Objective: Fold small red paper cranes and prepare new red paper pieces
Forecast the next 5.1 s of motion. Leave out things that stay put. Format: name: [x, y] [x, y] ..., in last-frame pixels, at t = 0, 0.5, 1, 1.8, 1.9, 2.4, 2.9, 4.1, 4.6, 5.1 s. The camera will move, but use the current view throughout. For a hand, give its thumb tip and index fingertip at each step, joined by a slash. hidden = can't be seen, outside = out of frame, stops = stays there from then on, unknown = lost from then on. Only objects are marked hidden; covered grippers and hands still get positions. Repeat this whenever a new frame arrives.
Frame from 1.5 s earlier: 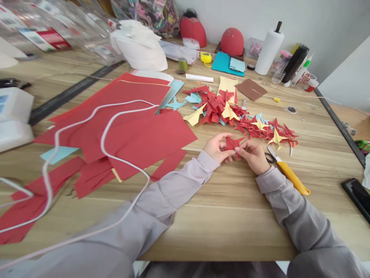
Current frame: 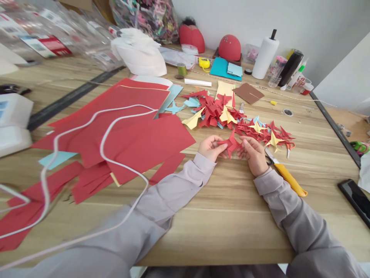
small red folded paper crane: [232, 144] [230, 151] [228, 152] [234, 148] [234, 148] [232, 145] [230, 144] stops
left hand: [232, 145]/[223, 143] [233, 146]/[229, 145] [236, 150]/[230, 148] [234, 156]/[237, 142] [234, 157]/[238, 148] [234, 152]/[234, 145] [233, 151]/[233, 146] [233, 148]/[228, 145] stops
right hand: [244, 140]/[240, 139] [236, 149]/[238, 157] [233, 153]/[236, 156] [241, 144]/[244, 152] [240, 145]/[244, 152] [238, 149]/[240, 144] [234, 149]/[238, 148] [235, 148]/[235, 151] [232, 150]/[234, 153] [233, 149]/[234, 156]

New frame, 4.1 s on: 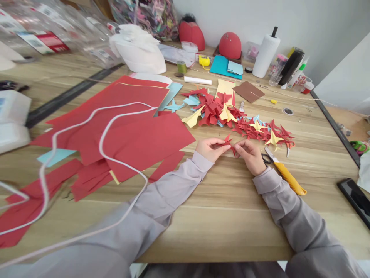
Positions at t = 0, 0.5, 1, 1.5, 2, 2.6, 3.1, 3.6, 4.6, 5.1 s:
left hand: [232, 146]/[228, 143] [232, 147]/[228, 144] [233, 147]/[228, 144] [232, 143]/[226, 141] [233, 144]/[227, 142] [233, 145]/[228, 143] [236, 147]/[230, 147] [235, 147]/[229, 146] [233, 143]/[229, 144] [226, 137]/[225, 133]
right hand: [235, 146]/[235, 150] [232, 148]/[234, 151] [233, 148]/[234, 155] [236, 146]/[235, 153] [233, 147]/[233, 155] [230, 152]/[232, 153] [230, 153]/[233, 156] [231, 150]/[233, 152] [234, 147]/[237, 152] [236, 145]/[240, 150]

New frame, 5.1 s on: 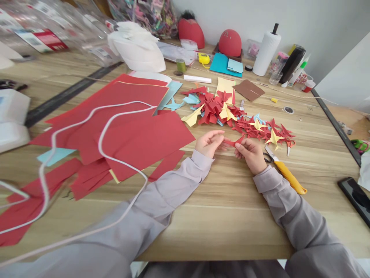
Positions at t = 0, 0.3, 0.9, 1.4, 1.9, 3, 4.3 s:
small red folded paper crane: [232, 143] [233, 142] [237, 142] [238, 144] [237, 145] [238, 144] [242, 141]
left hand: [226, 135]/[225, 132] [231, 145]/[227, 138] [229, 142]/[227, 140] [232, 154]/[229, 148] [231, 156]/[230, 149] [226, 157]/[232, 147] [231, 149]/[227, 147]
right hand: [236, 143]/[240, 148] [236, 144]/[239, 148] [237, 144]/[240, 141] [236, 148]/[242, 144] [236, 148]/[241, 144] [238, 145]/[242, 142] [241, 142]/[247, 140]

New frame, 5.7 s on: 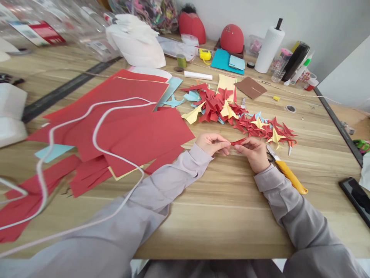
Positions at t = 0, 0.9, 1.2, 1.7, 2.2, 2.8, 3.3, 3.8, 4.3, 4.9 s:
small red folded paper crane: [237, 143] [232, 145] [233, 148] [232, 146] [229, 151] [226, 154] [225, 152] [230, 144] [227, 145] [228, 146]
left hand: [233, 144]/[229, 145] [234, 144]/[229, 144] [235, 147]/[230, 145] [235, 147]/[230, 146] [235, 151]/[231, 150] [234, 148]/[231, 145] [230, 135]/[231, 140] [233, 145]/[228, 142] stops
right hand: [234, 147]/[239, 146] [232, 151]/[231, 150] [234, 147]/[232, 152] [231, 151]/[232, 151] [229, 156]/[232, 158] [227, 157]/[230, 158] [228, 156]/[231, 157] [231, 154]/[231, 148] [232, 150]/[230, 153] [234, 147]/[234, 156]

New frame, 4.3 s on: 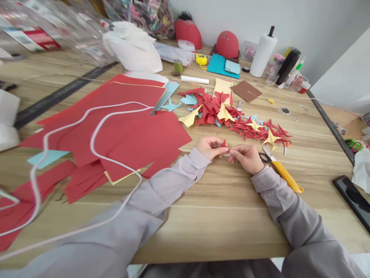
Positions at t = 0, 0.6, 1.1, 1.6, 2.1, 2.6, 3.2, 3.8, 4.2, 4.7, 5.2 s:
left hand: [233, 150]/[228, 147] [231, 149]/[227, 146] [233, 151]/[229, 145] [229, 144]/[225, 143] [228, 145]/[225, 142] [227, 143]/[225, 140] [230, 145]/[226, 141] [231, 151]/[226, 125] [229, 145]/[230, 143] [230, 146]/[229, 134] [230, 144]/[222, 127]
right hand: [229, 152]/[227, 155] [231, 148]/[232, 157] [229, 152]/[230, 157] [237, 143]/[232, 147] [235, 146]/[233, 152] [231, 151]/[230, 145] [228, 154]/[230, 151] [234, 146]/[238, 146] [237, 142]/[238, 146] [236, 145]/[234, 146] [235, 146]/[238, 141]

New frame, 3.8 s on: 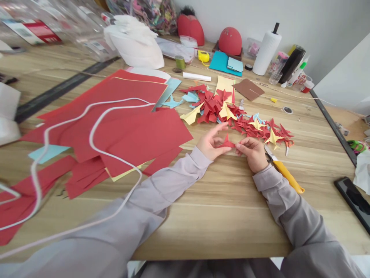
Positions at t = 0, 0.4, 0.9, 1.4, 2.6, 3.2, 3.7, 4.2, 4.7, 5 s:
left hand: [233, 150]/[228, 124] [230, 144]/[232, 142] [231, 145]/[230, 133] [231, 143]/[223, 125] stops
right hand: [235, 145]/[240, 145] [239, 141]/[239, 145] [238, 144]/[236, 144] [237, 145]/[240, 140] [244, 138]/[241, 139] [237, 145]/[235, 147] [235, 145]/[235, 146] [235, 145]/[235, 146] [234, 145]/[234, 148] [238, 142]/[236, 150]

